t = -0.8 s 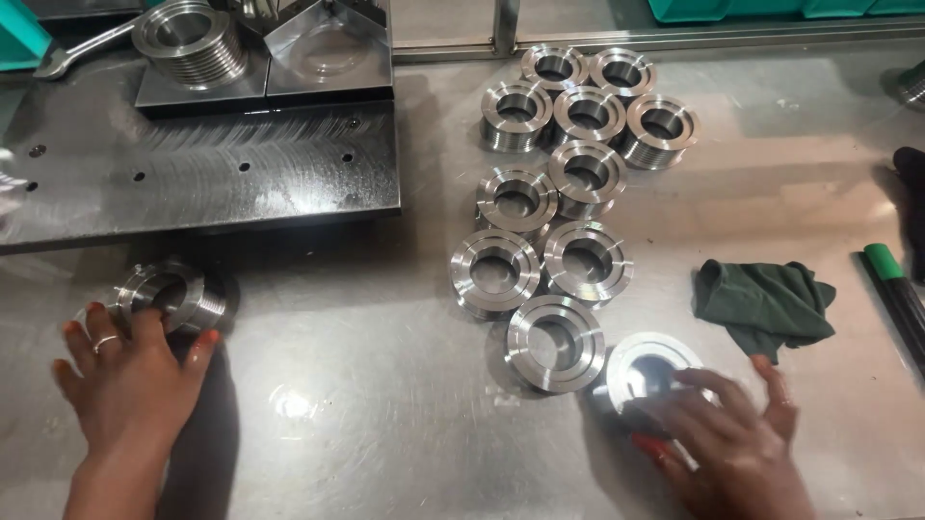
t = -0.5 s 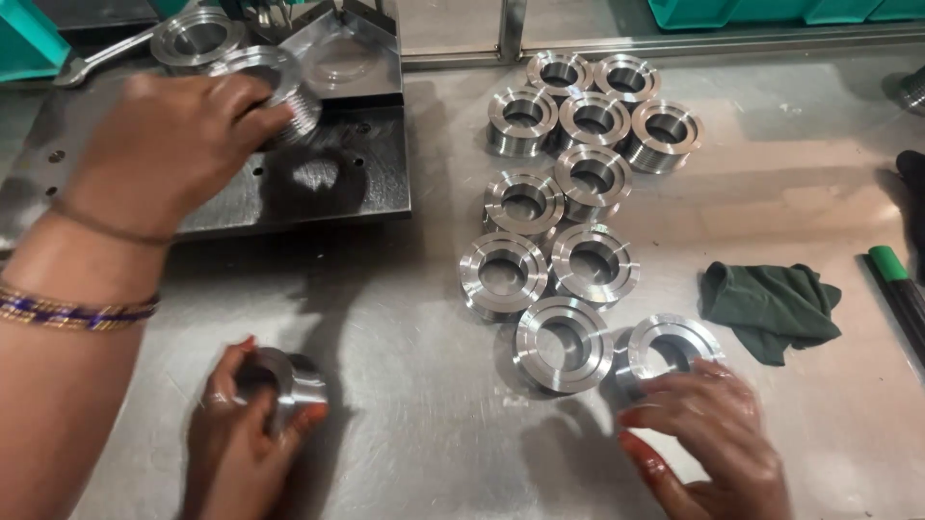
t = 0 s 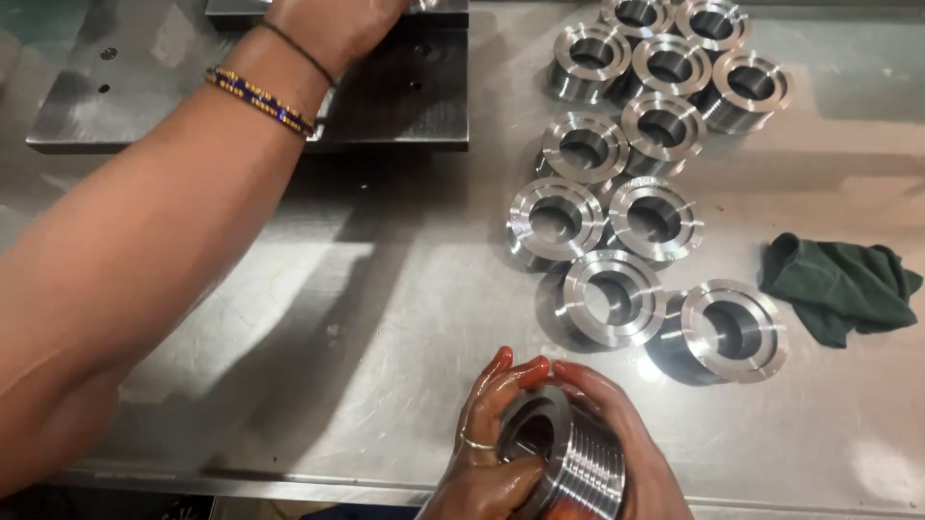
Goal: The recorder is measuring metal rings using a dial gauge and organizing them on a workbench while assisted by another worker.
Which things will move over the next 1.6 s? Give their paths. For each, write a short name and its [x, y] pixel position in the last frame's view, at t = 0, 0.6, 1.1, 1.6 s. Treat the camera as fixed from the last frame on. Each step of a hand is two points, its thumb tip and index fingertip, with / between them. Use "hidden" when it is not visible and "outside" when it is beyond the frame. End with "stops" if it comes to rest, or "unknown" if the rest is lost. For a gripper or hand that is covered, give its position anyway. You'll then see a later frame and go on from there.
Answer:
grooved steel ring: [561, 455] [572, 498] [545, 447] [551, 433]
left hand: [555, 473]/[556, 449] [567, 506]/[561, 516] outside/[437, 1] outside
right hand: [556, 467]/[558, 377] [613, 456]/[547, 404] [555, 499]/[559, 377] [555, 442]/[558, 418]

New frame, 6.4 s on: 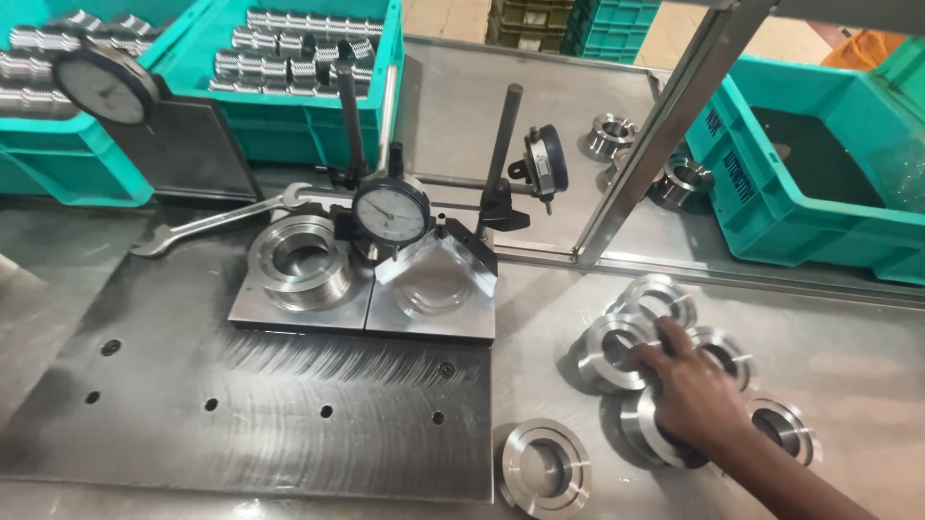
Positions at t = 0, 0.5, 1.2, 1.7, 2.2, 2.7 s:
bunch of steel rings: [662, 361] [684, 195] [668, 203] stops
grooved steel ring: [775, 432] [775, 432] [756, 418] outside [619, 481] [750, 341]
bunch of steel rings: [545, 469] [545, 469] [545, 469] [545, 469] [554, 517] [684, 339]
right hand: [654, 380]/[635, 365] [670, 217]/[674, 197] [696, 456]/[714, 404] outside outside [688, 362]/[666, 342]

